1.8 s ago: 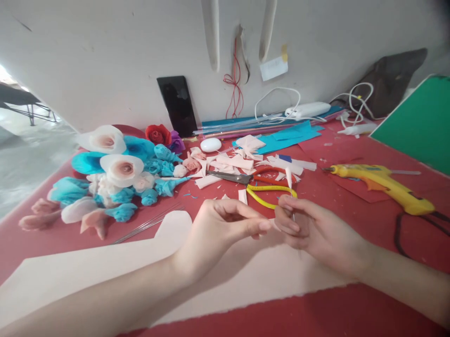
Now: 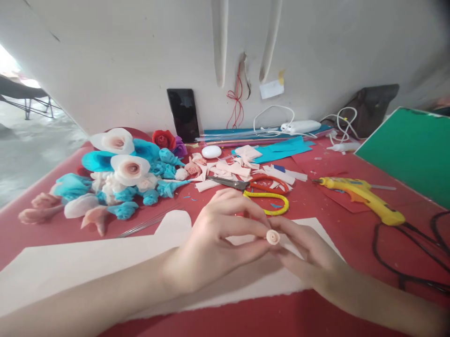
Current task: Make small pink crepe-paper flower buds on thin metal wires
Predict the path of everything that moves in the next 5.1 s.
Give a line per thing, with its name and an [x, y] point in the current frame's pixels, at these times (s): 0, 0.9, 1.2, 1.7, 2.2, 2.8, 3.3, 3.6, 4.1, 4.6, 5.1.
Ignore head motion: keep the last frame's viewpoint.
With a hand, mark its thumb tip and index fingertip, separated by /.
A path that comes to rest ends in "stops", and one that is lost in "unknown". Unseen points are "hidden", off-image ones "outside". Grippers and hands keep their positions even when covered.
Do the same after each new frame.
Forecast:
pink crepe-paper bud on thin wire: [273, 238] [269, 230] [272, 225] [292, 263] [286, 243] [282, 238] [293, 240] [282, 229] [307, 214] [323, 207] [288, 234]
small pink crepe-paper petal: [239, 223] [239, 223] [239, 223] [239, 223] [239, 223] [239, 224] [239, 223] [241, 222] [239, 222] [244, 209] [266, 224]
left hand: [275, 239]/[279, 244] [279, 242]/[274, 243] [279, 240]/[274, 229] [285, 252]/[285, 254] [246, 209]/[252, 216] [239, 221]/[234, 231] [240, 220]/[243, 230] [239, 216]/[246, 226] [237, 216]/[245, 224] [244, 204]/[242, 207] [263, 211]/[269, 211]
right hand: [265, 241]/[254, 240] [275, 247]/[271, 254] [280, 244]/[272, 250] [284, 252]/[272, 248] [286, 229]/[271, 225] [279, 222]/[269, 222] [286, 220]/[275, 219] [286, 220]/[276, 217] [295, 214]/[285, 214] [303, 220]/[288, 226] [284, 245]/[274, 259]

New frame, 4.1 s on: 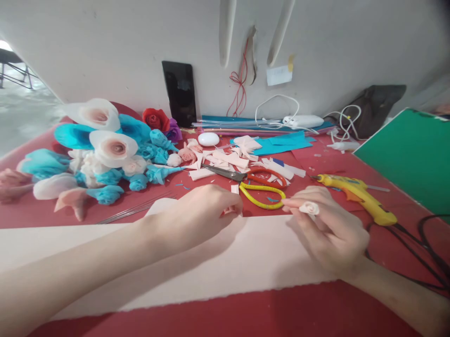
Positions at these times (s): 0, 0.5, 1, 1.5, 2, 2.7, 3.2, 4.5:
pink crepe-paper bud on thin wire: [309, 210] [329, 203] [287, 230] [280, 228] [267, 233] [264, 227] [280, 227] [276, 223]
small pink crepe-paper petal: [233, 214] [240, 200] [263, 217] [267, 226] [271, 232] [268, 223] [287, 226] [286, 224]
left hand: [231, 208]/[239, 216] [240, 195]/[238, 198] [263, 204]/[269, 204] [274, 239]/[287, 213] [273, 241]/[285, 204] [278, 230]/[283, 194] [272, 228]/[290, 241] [285, 240]/[281, 253]
right hand: [294, 209]/[284, 209] [304, 216]/[288, 221] [282, 241]/[271, 256] [273, 239]/[291, 277] [266, 249]/[287, 292] [270, 243]/[281, 283] [282, 244]/[290, 282] [274, 250]/[272, 280]

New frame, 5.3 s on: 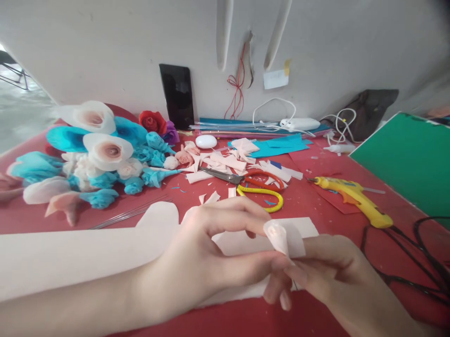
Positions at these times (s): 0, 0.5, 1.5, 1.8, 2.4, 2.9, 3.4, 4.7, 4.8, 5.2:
pink crepe-paper bud on thin wire: [277, 238] [276, 238] [276, 240] [274, 238] [271, 250] [271, 238] [261, 236] [285, 282] [298, 276] [283, 288]
small pink crepe-paper petal: [289, 240] [289, 239] [288, 239] [285, 236] [278, 245] [279, 235] [268, 232] [286, 285] [299, 275] [286, 285]
left hand: [284, 255]/[285, 261] [282, 260]/[288, 263] [283, 255]/[302, 269] [290, 269]/[297, 271] [270, 256]/[301, 228] [276, 254]/[285, 210] [269, 242]/[277, 216] [285, 268]/[319, 285] [310, 287]/[320, 301] [296, 297]/[311, 305]
right hand: [270, 264]/[263, 287] [275, 268]/[263, 279] [270, 263]/[265, 274] [273, 267]/[268, 288] [278, 268]/[290, 308] [278, 257]/[292, 296] [269, 258]/[276, 278] [285, 297]/[295, 310] [287, 302]/[297, 312] [292, 297]/[291, 308]

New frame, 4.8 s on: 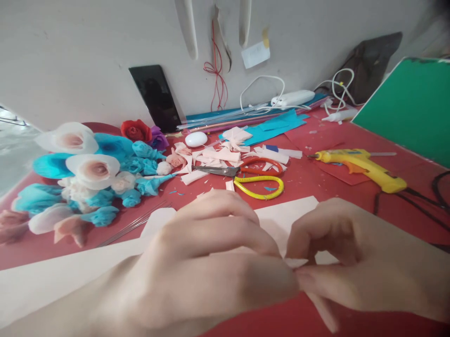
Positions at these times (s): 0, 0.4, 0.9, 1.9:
pink crepe-paper bud on thin wire: [293, 267] [284, 278] [279, 272] [263, 229]
small pink crepe-paper petal: [295, 265] [286, 275] [282, 272] [263, 226]
right hand: [289, 292]/[295, 305] [299, 282]/[299, 293] [294, 274]/[284, 285] [292, 175]/[298, 195]

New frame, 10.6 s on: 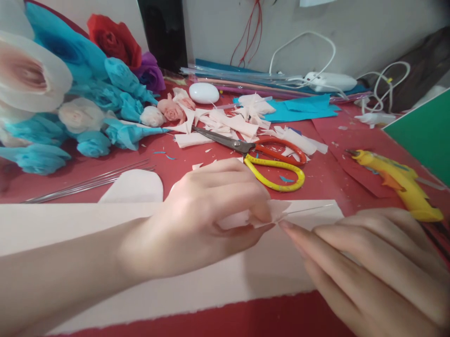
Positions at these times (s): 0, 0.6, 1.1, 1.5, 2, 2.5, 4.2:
pink crepe-paper bud on thin wire: [266, 218] [277, 217] [277, 217] [274, 218] [262, 217] [262, 220] [261, 221]
small pink crepe-paper petal: [274, 213] [281, 213] [283, 215] [283, 212] [278, 210] stops
left hand: [262, 215]/[261, 232] [252, 213]/[266, 234] [254, 211]/[272, 236] [256, 210]/[274, 231] [273, 217]/[269, 221] [270, 219]/[269, 228] [259, 221]/[266, 236]

